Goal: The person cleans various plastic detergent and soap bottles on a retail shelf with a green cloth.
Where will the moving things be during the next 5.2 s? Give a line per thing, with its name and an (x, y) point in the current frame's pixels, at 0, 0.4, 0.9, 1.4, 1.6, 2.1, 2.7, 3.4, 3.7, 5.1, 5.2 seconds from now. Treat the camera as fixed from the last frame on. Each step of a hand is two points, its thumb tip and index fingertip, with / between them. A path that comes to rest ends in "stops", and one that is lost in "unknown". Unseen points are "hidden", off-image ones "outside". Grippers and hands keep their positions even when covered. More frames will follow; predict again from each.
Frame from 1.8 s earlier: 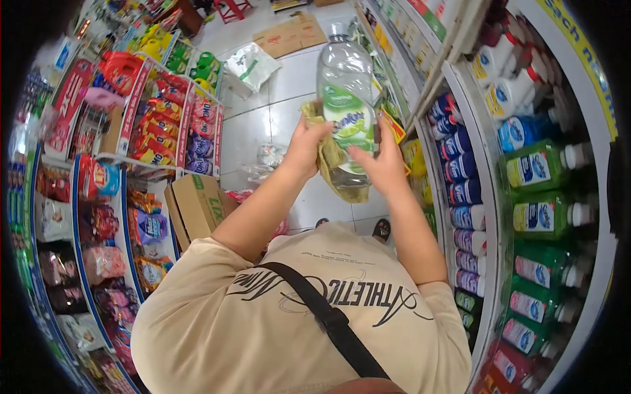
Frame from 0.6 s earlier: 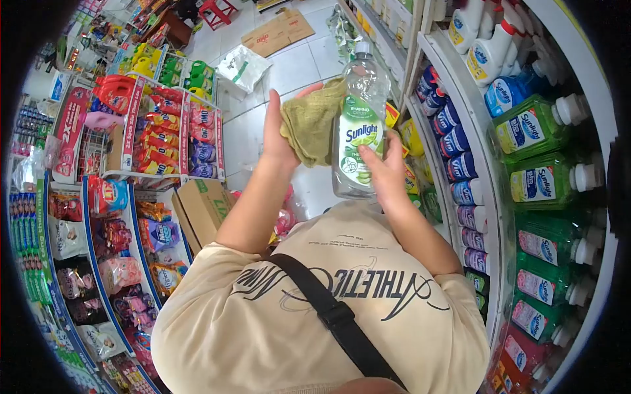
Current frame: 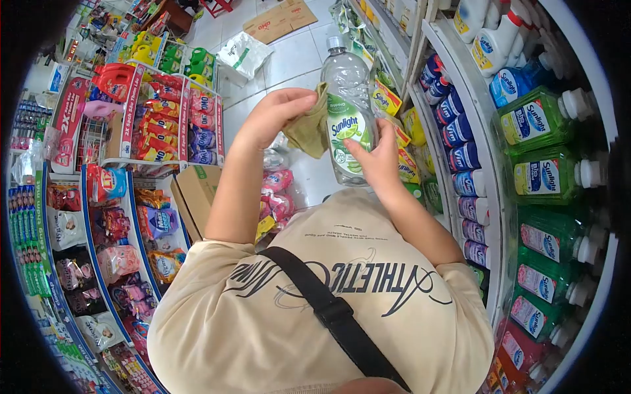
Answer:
green cloth: (309, 128) (295, 117) (265, 111) (291, 117) (346, 137) (347, 131) (326, 123) (355, 146) (349, 143) (349, 126) (350, 107)
clear Sunlight dish soap bottle: (348, 113) (347, 113) (352, 113) (346, 121) (336, 125) (337, 124) (326, 112) (379, 91) (353, 92) (307, 105) (313, 101)
left hand: (311, 100)/(315, 99) (285, 92)/(281, 92) (241, 85)/(233, 86) (279, 86)/(284, 79) (331, 116)/(346, 106) (341, 136)/(360, 107) (324, 126)/(326, 110) (355, 174)/(345, 112) (355, 152)/(320, 95) (305, 122)/(292, 106) (312, 128)/(289, 97)
right hand: (346, 141)/(372, 120) (347, 138)/(371, 121) (352, 137)/(375, 121) (347, 140)/(366, 127) (343, 142)/(355, 132) (352, 138)/(350, 133) (350, 136)/(353, 118) (417, 43)/(407, 37) (335, 80)/(370, 38) (346, 117)/(345, 105) (353, 99)/(355, 84)

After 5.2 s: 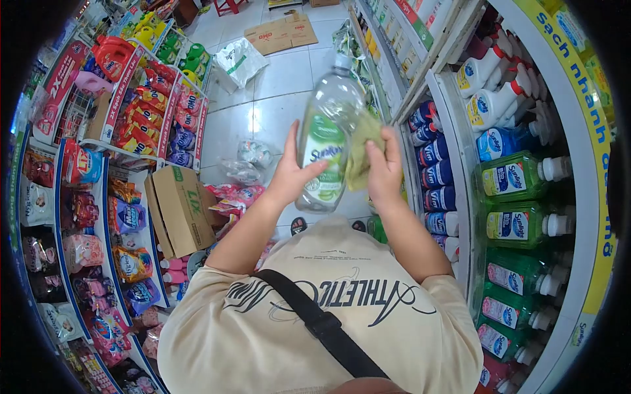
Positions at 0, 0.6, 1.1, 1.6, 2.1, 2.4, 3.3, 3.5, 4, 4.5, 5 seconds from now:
green cloth: (363, 150) (338, 164) (308, 165) (327, 180) (357, 91) (381, 102) (323, 176) (327, 188) (352, 199) (369, 206) (348, 175)
clear Sunlight dish soap bottle: (328, 136) (327, 130) (226, 107) (319, 107) (325, 151) (306, 169) (298, 129) (288, 132) (381, 160) (415, 172) hidden
left hand: (325, 163)/(303, 126) (296, 146)/(305, 122) (203, 138)/(234, 104) (323, 159)/(290, 124) (318, 195)/(309, 136) (265, 204)/(306, 169) (266, 158)/(321, 121) (249, 164)/(322, 135) (353, 191)/(361, 162) (357, 154)/(377, 158) (335, 177)/(354, 159)
right hand: (368, 144)/(371, 129) (327, 174)/(346, 134) (296, 201)/(301, 159) (332, 142)/(326, 136) (338, 99)/(358, 49) (358, 98)/(359, 46) (319, 195)/(322, 116) (319, 222)/(322, 148) (394, 157)/(422, 124) (403, 209)/(473, 157) unknown

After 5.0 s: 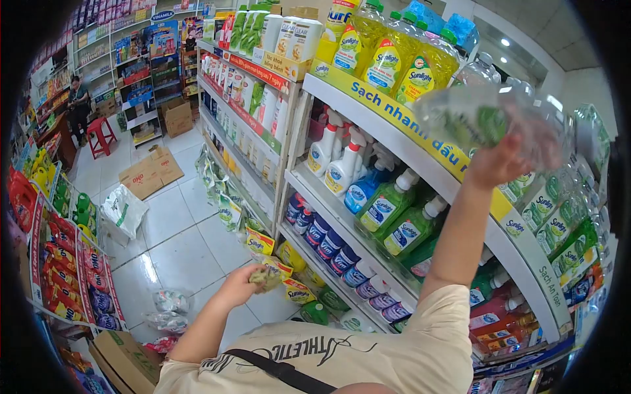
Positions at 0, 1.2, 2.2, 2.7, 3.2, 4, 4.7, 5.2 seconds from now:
green cloth: (266, 279) (222, 295) (270, 307) (284, 280) (341, 271) (409, 256) (401, 300) (362, 292)
clear Sunlight dish soap bottle: (483, 123) (455, 101) (459, 106) (459, 106) hidden hidden hidden hidden
clear Sunlight dish soap bottle: (500, 135) (500, 135) (536, 140) (370, 285) (333, 288) (386, 262) (419, 251) (374, 275)
left hand: (259, 285)/(264, 266) (217, 290)/(217, 271) (263, 291)/(267, 287) (262, 273)/(278, 267) (349, 290)/(328, 251) (408, 297)/(390, 232) (398, 347)/(399, 289) (374, 297)/(366, 259)
right hand: (516, 136)/(547, 127) (466, 81)/(494, 80) (512, 123)/(573, 141) (391, 278)/(380, 237) (344, 288)/(345, 253) (402, 277)/(399, 232) (442, 253)/(426, 220) (381, 313)/(398, 250)

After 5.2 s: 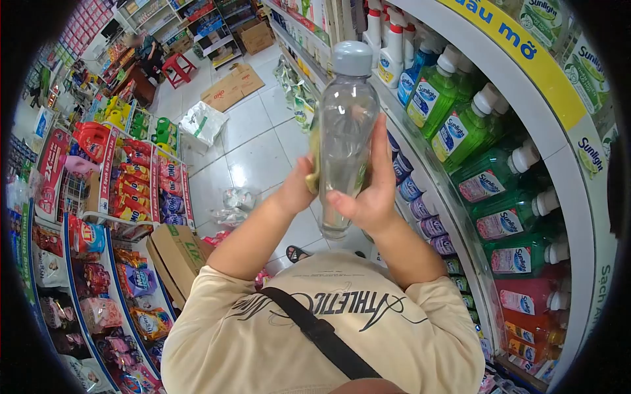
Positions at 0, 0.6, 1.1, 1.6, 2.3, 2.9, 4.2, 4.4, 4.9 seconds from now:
green cloth: (314, 158) (342, 187) (338, 186) (344, 193) (319, 122) (299, 130) (287, 199) (296, 189) (330, 190)
clear Sunlight dish soap bottle: (345, 143) (293, 151) (293, 166) (321, 177) (332, 191) (322, 179) (263, 132) (270, 126) (243, 183)
left hand: (304, 157)/(348, 125) (256, 165)/(305, 148) (250, 158)/(298, 141) (285, 167)/(330, 169) (304, 175)/(344, 173) (294, 169)/(312, 151) (230, 162)/(260, 112) (256, 161)/(265, 106) (315, 206)/(248, 144)
right hand: (327, 193)/(377, 111) (328, 189)/(325, 177) (346, 176)/(344, 178) (327, 159)/(328, 148) (319, 136)/(321, 129) (298, 142)/(303, 134) (296, 235)/(286, 206) (289, 201)/(293, 156) (326, 161)/(314, 160)

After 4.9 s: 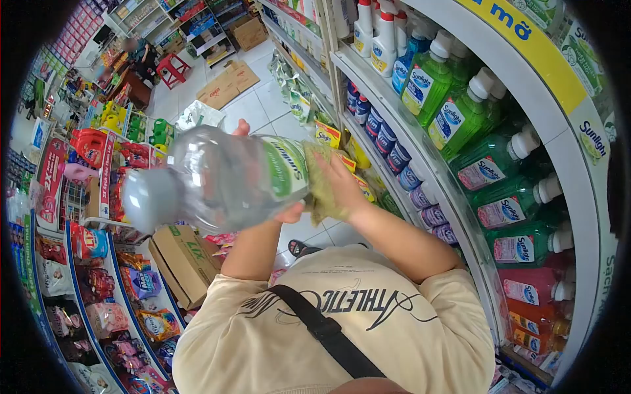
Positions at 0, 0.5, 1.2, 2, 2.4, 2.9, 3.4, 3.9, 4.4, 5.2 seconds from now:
green cloth: (323, 182) (311, 139) (243, 101) (275, 145) (285, 156) (295, 167) (286, 126) (257, 103) (276, 119) (286, 152)
clear Sunlight dish soap bottle: (232, 179) (282, 139) (244, 98) (282, 120) (311, 117) (311, 119) hidden hidden hidden hidden
left hand: (305, 200)/(234, 139) (267, 154)/(272, 117) (202, 99)/(253, 72) (233, 100)/(297, 104) (304, 117)/(334, 140) (293, 131)/(316, 159) (285, 123)/(302, 111) (256, 99)/(265, 85) (275, 115)/(288, 99) (286, 151)/(306, 136)
right hand: (318, 153)/(306, 153) (313, 160)/(308, 128) (241, 140)/(233, 111) (276, 122)/(308, 93) (286, 97)/(340, 78) (268, 134)/(332, 72) unknown

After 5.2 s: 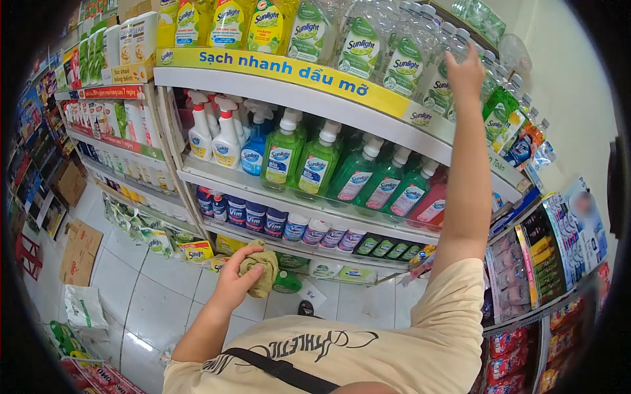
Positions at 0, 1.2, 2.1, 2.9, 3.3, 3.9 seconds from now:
green cloth: (259, 270) (335, 282) outside outside outside outside
clear Sunlight dish soap bottle: (446, 79) (483, 200) (287, 386) outside outside outside
left hand: (262, 268)/(261, 248) (342, 284)/(317, 265) outside outside outside outside
right hand: (446, 50)/(469, 42) (540, 209)/(549, 185) (331, 393)/outside outside outside outside

